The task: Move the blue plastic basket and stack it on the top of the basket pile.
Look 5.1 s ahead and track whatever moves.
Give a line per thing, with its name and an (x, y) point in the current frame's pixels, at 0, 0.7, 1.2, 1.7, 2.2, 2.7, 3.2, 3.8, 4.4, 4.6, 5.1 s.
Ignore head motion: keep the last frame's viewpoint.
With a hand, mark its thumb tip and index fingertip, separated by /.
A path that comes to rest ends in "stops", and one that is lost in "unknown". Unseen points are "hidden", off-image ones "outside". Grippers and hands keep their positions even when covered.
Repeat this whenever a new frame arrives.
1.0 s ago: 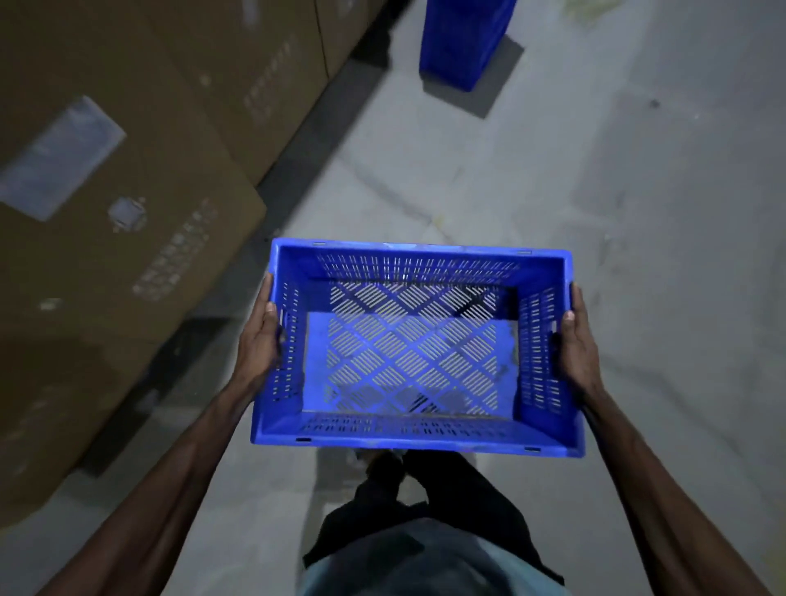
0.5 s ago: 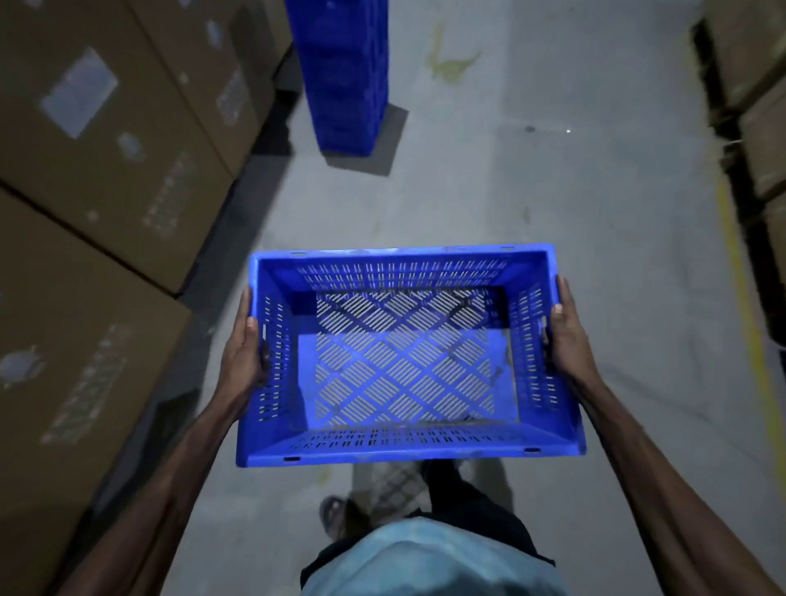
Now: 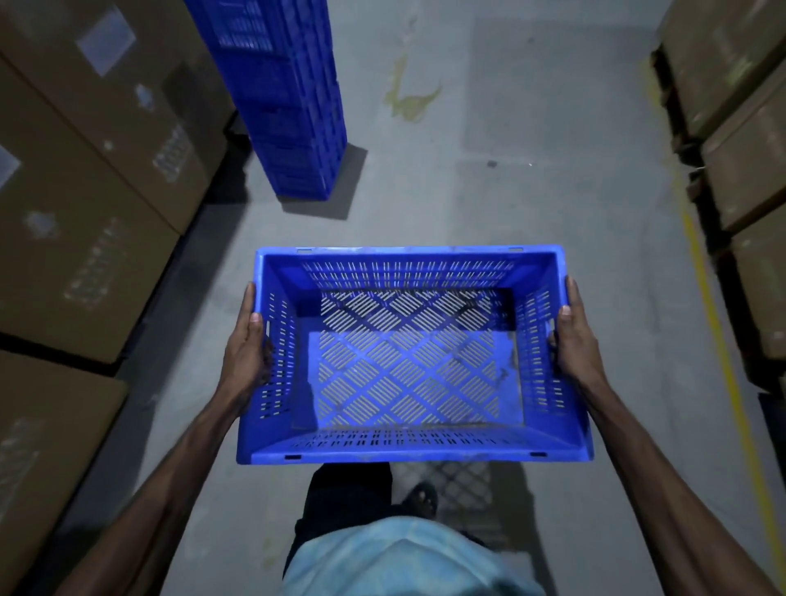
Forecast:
blue plastic basket: (413, 354) (475, 106) outside outside outside outside outside outside outside outside outside
left hand: (258, 311)/(250, 282) (368, 74)/(364, 54) outside outside outside outside outside outside outside outside outside
right hand: (563, 306)/(572, 275) (587, 67)/(594, 49) outside outside outside outside outside outside outside outside outside

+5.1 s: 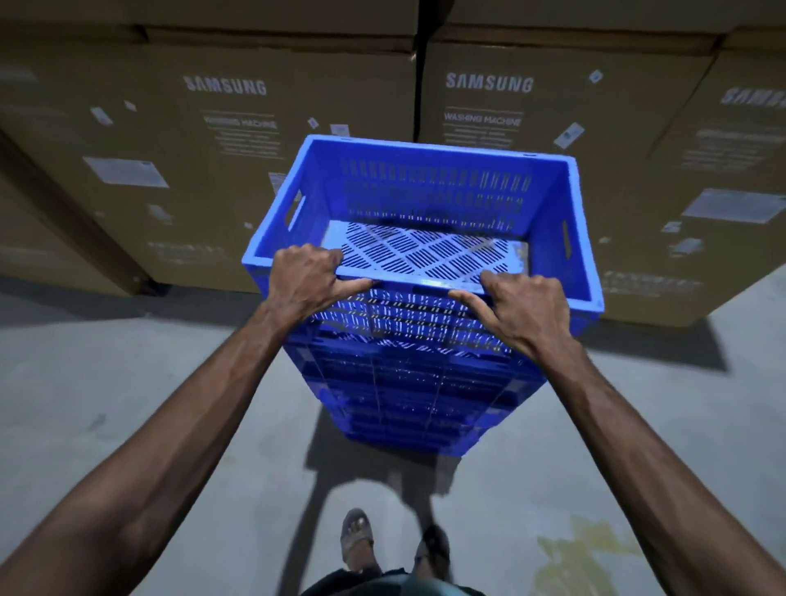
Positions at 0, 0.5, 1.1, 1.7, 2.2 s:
left hand: (374, 275)/(317, 278) (375, 286)/(320, 288) (388, 299)/(333, 303) (383, 299)/(325, 302) (376, 290)/(321, 297)
right hand: (460, 290)/(504, 300) (460, 300)/(508, 310) (475, 305)/(526, 312) (468, 307)/(521, 315) (460, 305)/(508, 320)

